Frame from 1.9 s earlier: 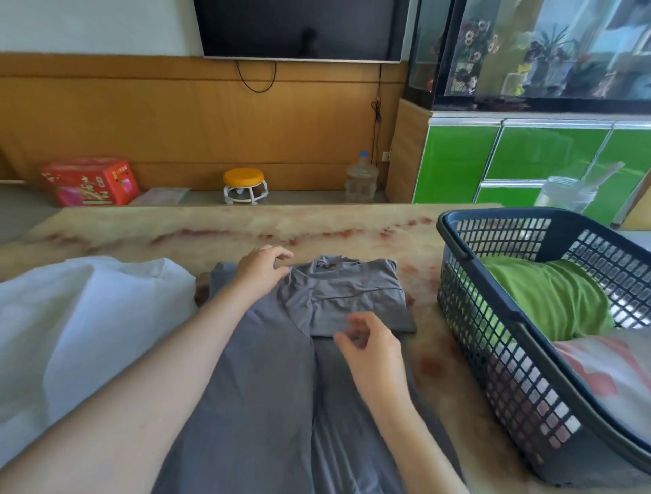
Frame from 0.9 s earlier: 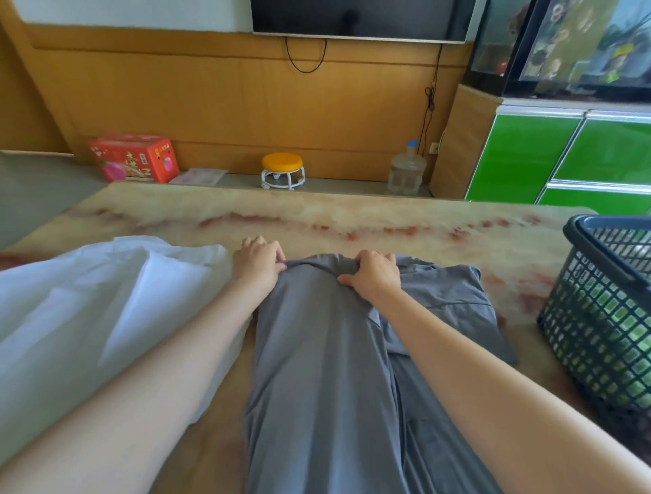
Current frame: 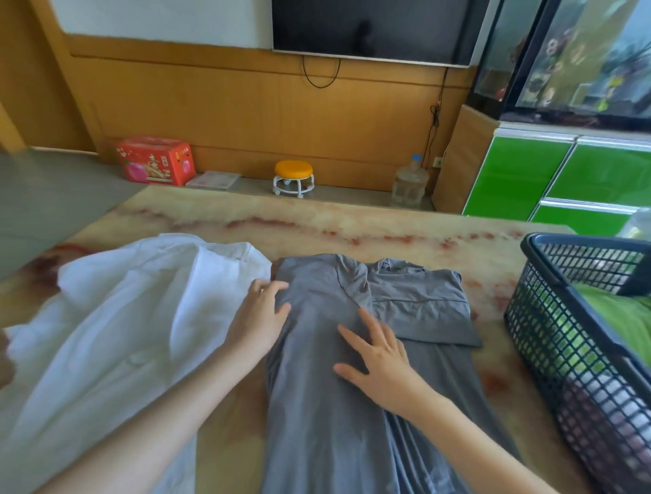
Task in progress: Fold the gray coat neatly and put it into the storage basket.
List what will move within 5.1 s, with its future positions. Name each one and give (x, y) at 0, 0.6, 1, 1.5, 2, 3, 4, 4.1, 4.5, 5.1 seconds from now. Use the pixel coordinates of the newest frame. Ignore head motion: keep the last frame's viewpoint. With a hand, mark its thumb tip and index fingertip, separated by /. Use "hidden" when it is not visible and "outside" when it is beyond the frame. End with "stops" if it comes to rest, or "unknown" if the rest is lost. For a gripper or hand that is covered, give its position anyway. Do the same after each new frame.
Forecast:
gray coat: (356, 402) (365, 438) (367, 438) (391, 419) (352, 375) (325, 363) (329, 370) (330, 372) (328, 382) (339, 478)
left hand: (287, 302)/(285, 286) (279, 420)/(270, 440) (292, 435)/(295, 401) (402, 304)/(400, 301) (473, 321)/(436, 282) (292, 277)/(301, 285) (316, 283)/(308, 263) (312, 286)/(302, 274) (308, 284)/(297, 257) outside/(355, 445)
right hand: (333, 361)/(339, 318) (373, 465)/(378, 400) (371, 473)/(378, 419) (464, 362)/(496, 352) (465, 373)/(479, 378) (317, 379)/(314, 363) (322, 278)/(324, 252) (317, 280)/(317, 257) (327, 275)/(327, 254) outside

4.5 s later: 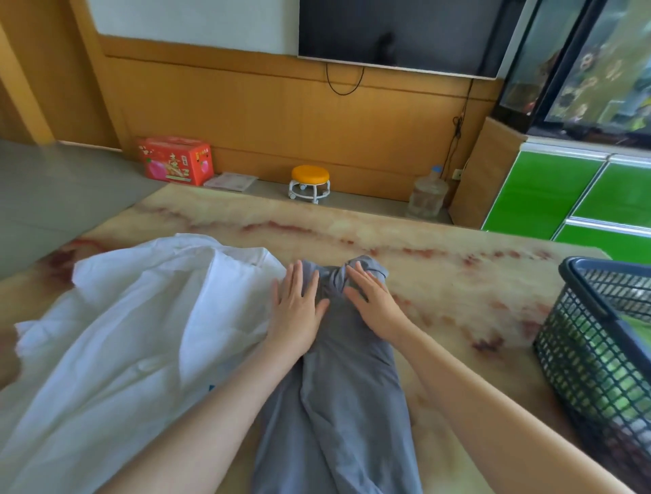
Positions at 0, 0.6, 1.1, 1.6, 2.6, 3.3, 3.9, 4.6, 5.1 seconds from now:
gray coat: (341, 402) outside outside outside outside outside outside (343, 439) (334, 456)
left hand: (324, 295)/(314, 266) outside/(373, 483) outside outside outside outside outside (299, 487)/(290, 452) outside
right hand: (344, 288)/(346, 265) outside outside outside outside outside outside (389, 493)/(398, 472) outside

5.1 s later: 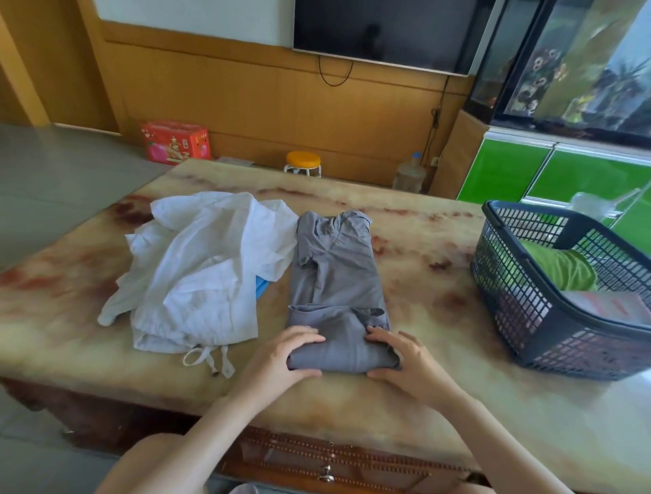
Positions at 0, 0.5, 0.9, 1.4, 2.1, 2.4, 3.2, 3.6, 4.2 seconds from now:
gray coat: (339, 300) (342, 342) (340, 333) (341, 336) (341, 356) (340, 352) (341, 333) (343, 359) (344, 367)
left hand: (325, 369)/(325, 339) (313, 367)/(311, 372) (303, 346)/(295, 333) (313, 390)/(320, 361) (309, 354)/(292, 314) (310, 355)/(282, 302) (307, 366)/(298, 311) (305, 316)/(284, 299) (307, 350)/(317, 335)
right hand: (364, 374)/(363, 335) (388, 381)/(412, 398) (367, 346)/(372, 328) (366, 427)/(368, 350) (377, 362)/(397, 390) (379, 350)/(399, 338) (374, 364)/(382, 339) (376, 313)/(383, 329) (387, 378)/(375, 332)

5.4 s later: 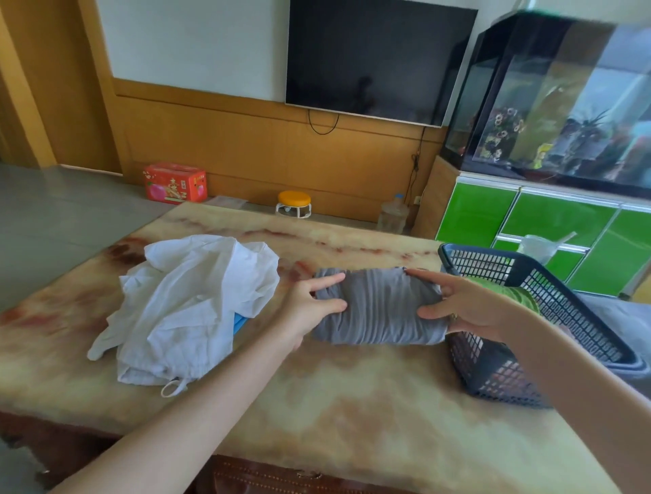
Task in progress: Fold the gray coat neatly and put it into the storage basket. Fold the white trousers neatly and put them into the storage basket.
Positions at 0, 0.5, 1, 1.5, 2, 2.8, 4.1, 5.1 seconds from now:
gray coat: (379, 308) (497, 264) (493, 291) (487, 296) (485, 289) (506, 280) stops
white hooded garment: (188, 306) (188, 306) (188, 306) (188, 306) (188, 306) (195, 317) (240, 324) (293, 347)
left hand: (349, 302)/(347, 269) (482, 252)/(473, 230) (472, 265)/(469, 254) (487, 277)/(463, 265) (480, 256)/(463, 236) (217, 329)/(211, 297) (273, 347)/(285, 336) (269, 327)/(251, 284)
right hand: (418, 317)/(401, 274) (541, 268)/(519, 233) (522, 291)/(516, 261) (511, 296)/(509, 266) (504, 279)/(508, 248) (251, 308)/(259, 295) (272, 307)/(277, 293) (301, 300)/(301, 265)

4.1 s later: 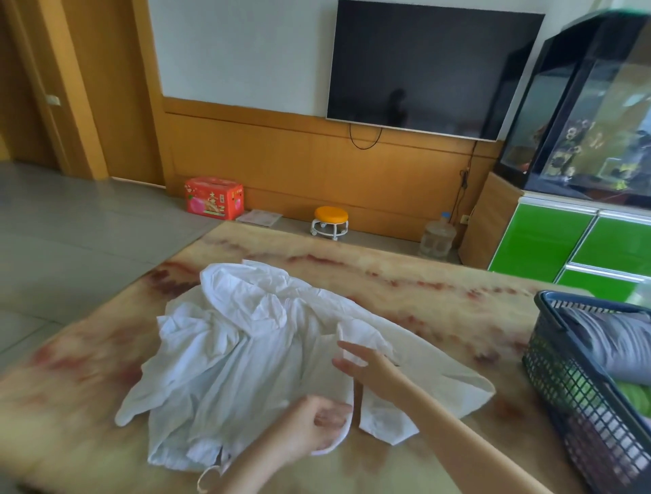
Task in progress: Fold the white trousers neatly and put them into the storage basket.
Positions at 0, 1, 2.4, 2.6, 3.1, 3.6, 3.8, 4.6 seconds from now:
white hooded garment: (280, 362) (342, 396) (345, 368) (347, 368) (359, 386) (359, 386) (360, 389) (391, 486)
left hand: (335, 427)/(349, 411) (325, 392)/(305, 335) (310, 385)/(304, 351) (297, 399)/(304, 355) (323, 432)/(324, 419) outside/(283, 483) outside outside/(292, 460)
right hand: (330, 368)/(334, 346) (367, 362)/(365, 314) (349, 378)/(343, 346) (367, 367)/(361, 334) outside/(349, 456) outside outside outside

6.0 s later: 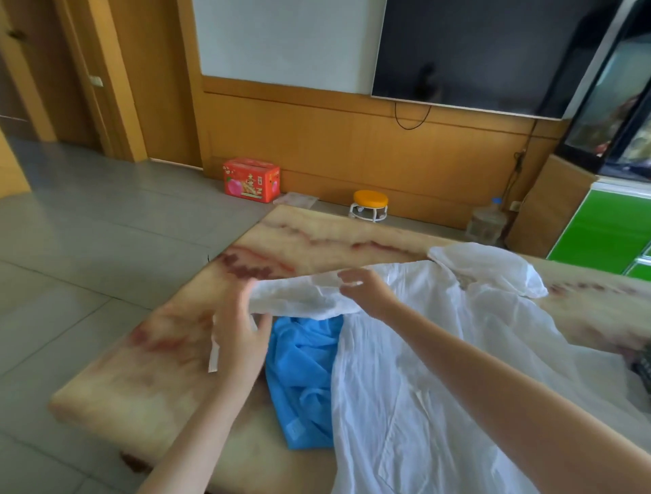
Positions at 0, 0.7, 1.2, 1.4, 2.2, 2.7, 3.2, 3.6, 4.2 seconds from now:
white hooded garment: (448, 377) (440, 346) (436, 339) (434, 343) (442, 339) (458, 330) (454, 351) (456, 351) (451, 355)
left hand: (267, 312)/(253, 281) (266, 286)/(285, 276) (346, 310)/(338, 295) (329, 304)/(327, 295) (438, 334)/(418, 335) (446, 327)/(424, 300) (448, 333)/(424, 304) (458, 330)/(430, 303) (456, 334)/(432, 307)
right hand: (341, 290)/(338, 274) (338, 341)/(335, 351) (370, 327)/(373, 309) (382, 338)/(376, 315) (502, 268)/(537, 259) (509, 214)/(512, 220) (521, 288)/(513, 285) (545, 358)/(542, 353) (568, 306)/(564, 291)

